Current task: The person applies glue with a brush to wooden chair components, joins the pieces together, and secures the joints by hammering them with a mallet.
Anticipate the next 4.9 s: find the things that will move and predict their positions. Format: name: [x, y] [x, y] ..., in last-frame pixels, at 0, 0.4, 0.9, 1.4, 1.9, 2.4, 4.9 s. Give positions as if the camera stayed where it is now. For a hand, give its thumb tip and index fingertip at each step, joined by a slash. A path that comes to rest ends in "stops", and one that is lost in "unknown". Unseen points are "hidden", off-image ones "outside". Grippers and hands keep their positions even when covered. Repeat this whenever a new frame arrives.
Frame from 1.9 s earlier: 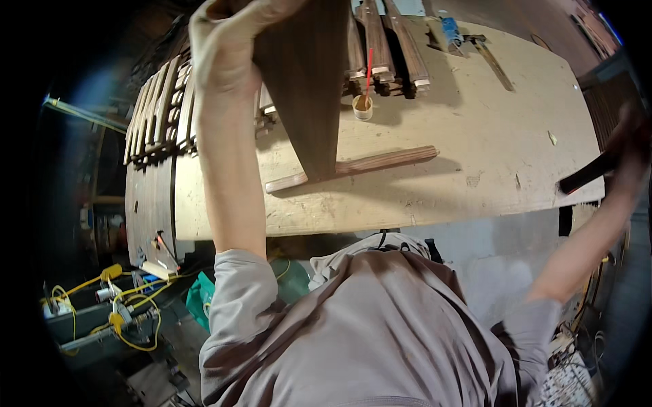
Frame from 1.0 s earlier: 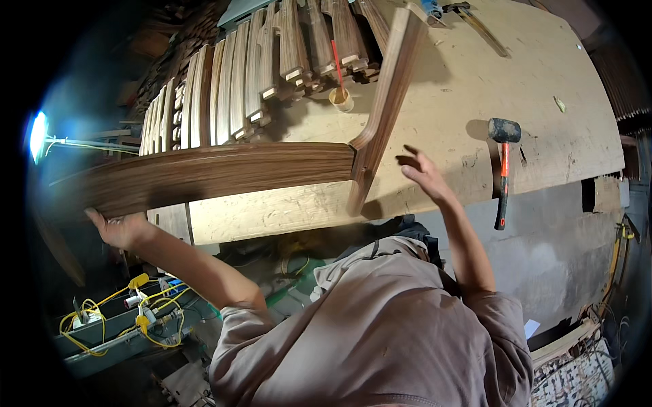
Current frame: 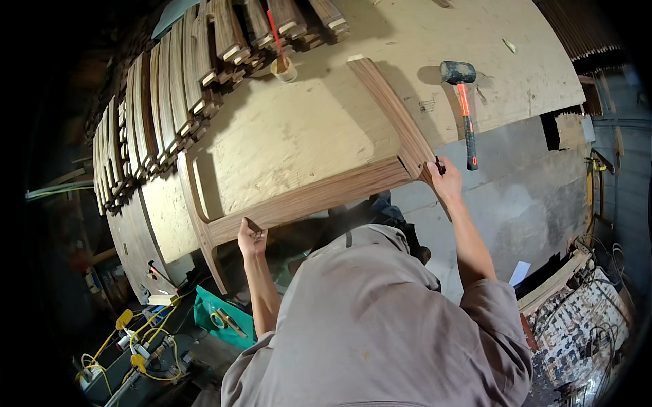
H-shaped dark wooden chair frame: [306, 200] [324, 181] stops
left hand: [243, 219]/[250, 216] [292, 212]/[290, 213] [383, 219]/[388, 217] [392, 233]/[392, 230] [442, 230]/[438, 230] [570, 223]/[570, 220] unknown
right hand: [431, 162]/[437, 158] [452, 164]/[456, 157] [444, 284]/[443, 284] [472, 270]/[470, 268] [503, 266]/[501, 264] [526, 288]/[524, 287] [586, 245]/[584, 242]

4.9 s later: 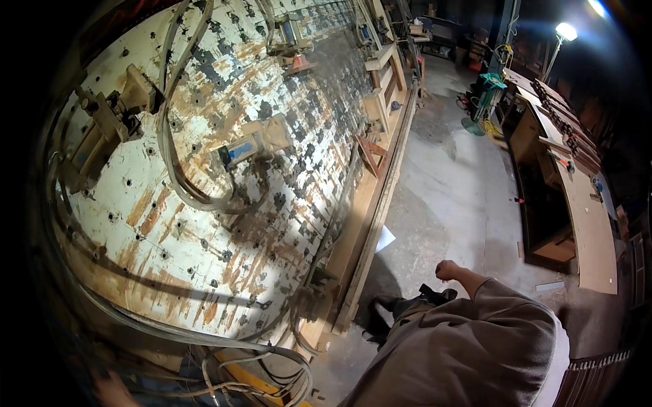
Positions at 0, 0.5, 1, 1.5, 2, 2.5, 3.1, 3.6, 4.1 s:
rubber mallet with orange and black handle: [563, 164] [563, 164] [563, 164] [563, 164] [563, 164] [563, 164] [563, 169] [552, 151] [558, 163]
left hand: [103, 375]/[87, 367] [97, 365]/[84, 359] [105, 373]/[91, 377] [398, 223]/[390, 222] [404, 193]/[400, 195] [502, 128]/[505, 125] [536, 136]/[545, 132] [541, 139]/[547, 140] [540, 135]/[545, 139]
right hand: [438, 274]/[438, 277] [453, 281]/[454, 282] [460, 281]/[458, 282] [482, 257]/[480, 260] [510, 220]/[508, 223] [546, 168]/[545, 171] [558, 175]/[557, 176] [544, 158]/[545, 160] [552, 171]/[553, 172]

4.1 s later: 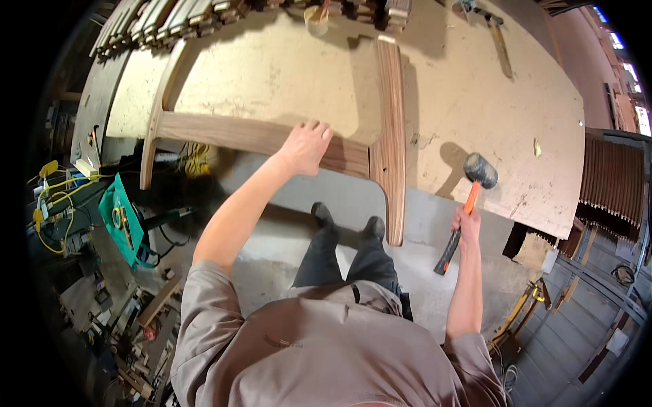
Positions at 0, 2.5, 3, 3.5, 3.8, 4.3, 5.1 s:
H-shaped dark wooden chair frame: [260, 137] hidden hidden hidden outside [433, 30] [293, 145]
rubber mallet with orange and black handle: [470, 201] hidden hidden hidden [582, 193] [504, 183] [508, 183]

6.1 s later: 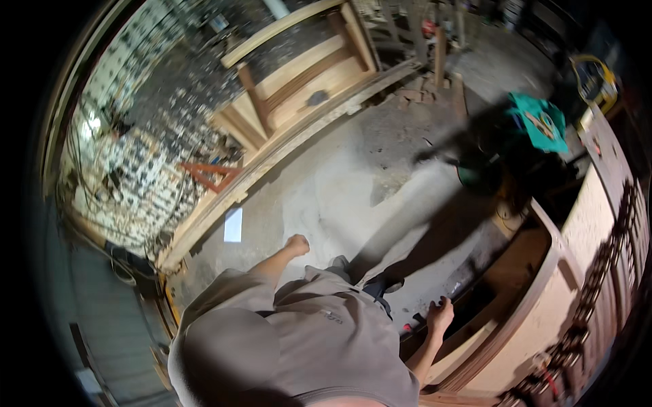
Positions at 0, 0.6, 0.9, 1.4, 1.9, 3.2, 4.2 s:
H-shaped dark wooden chair frame: [304, 79] [304, 79] [304, 79] [304, 79] [304, 79] [318, 87] [307, 87]
left hand: [308, 246]/[310, 245] [282, 283]/[283, 282] [281, 256]/[282, 254] [285, 207]/[285, 207] [285, 169]/[286, 171] [269, 122]/[281, 123] [298, 133]/[303, 140]
right hand: [434, 304]/[443, 298] [406, 258]/[410, 255] [404, 244]/[405, 244] [389, 153]/[390, 154] [361, 100]/[362, 105] [349, 84]/[348, 90] [335, 93]/[335, 93]

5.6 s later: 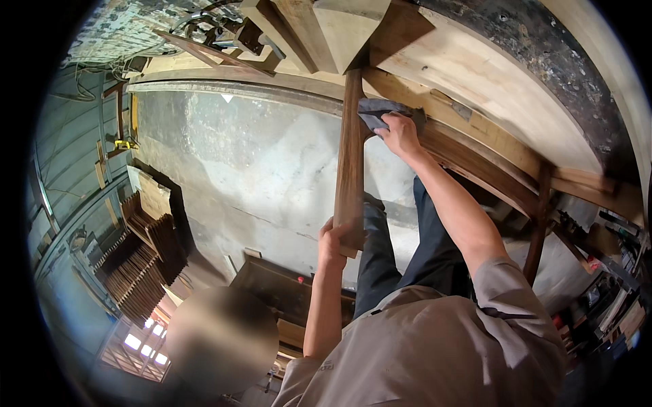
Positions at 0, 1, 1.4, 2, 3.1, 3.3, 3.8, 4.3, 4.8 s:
H-shaped dark wooden chair frame: [464, 161] [446, 160] [408, 221] [285, 239] [148, 216] [146, 217] [141, 208] [133, 213] [132, 217]
grey cloth rag: [385, 113] [421, 96] [421, 96] [421, 96] hidden hidden hidden hidden hidden
left hand: [349, 221]/[351, 213] [343, 237]/[339, 224] [305, 287]/[293, 269] [198, 246]/[206, 248] [141, 247]/[145, 235] [139, 243]/[143, 232] [130, 234]/[132, 227] [122, 245]/[128, 241] [128, 249]/[130, 242]
right hand: [377, 124]/[384, 120] [479, 190]/[484, 160] [456, 253]/[464, 225] [318, 270]/[284, 262] [132, 238]/[145, 227] [129, 236]/[143, 227] [128, 212]/[139, 205] [126, 216]/[131, 210] [127, 225]/[129, 221]

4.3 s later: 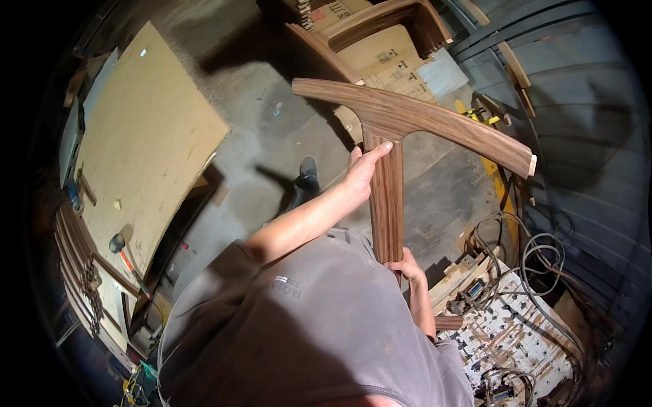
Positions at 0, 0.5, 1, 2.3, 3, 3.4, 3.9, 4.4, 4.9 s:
H-shaped dark wooden chair frame: [387, 219] [391, 183] [391, 146] [495, 36] [399, 43] [375, 32] [378, 19] [369, 14] [369, 14]
left hand: [390, 144]/[378, 145] [371, 92]/[378, 99] [357, 65]/[355, 79] [375, 76]/[370, 82] [354, 111]/[337, 112] [349, 87]/[336, 88] [358, 80]/[339, 91] [328, 142]/[326, 146] [365, 119]/[359, 119]
right hand: [387, 266]/[385, 251] [385, 232]/[387, 223] [406, 191]/[403, 181] [487, 18]/[492, 17] [399, 33]/[399, 39] [376, 23]/[379, 29] [414, 76]/[415, 76] [439, 146]/[439, 148] [444, 127]/[445, 127]

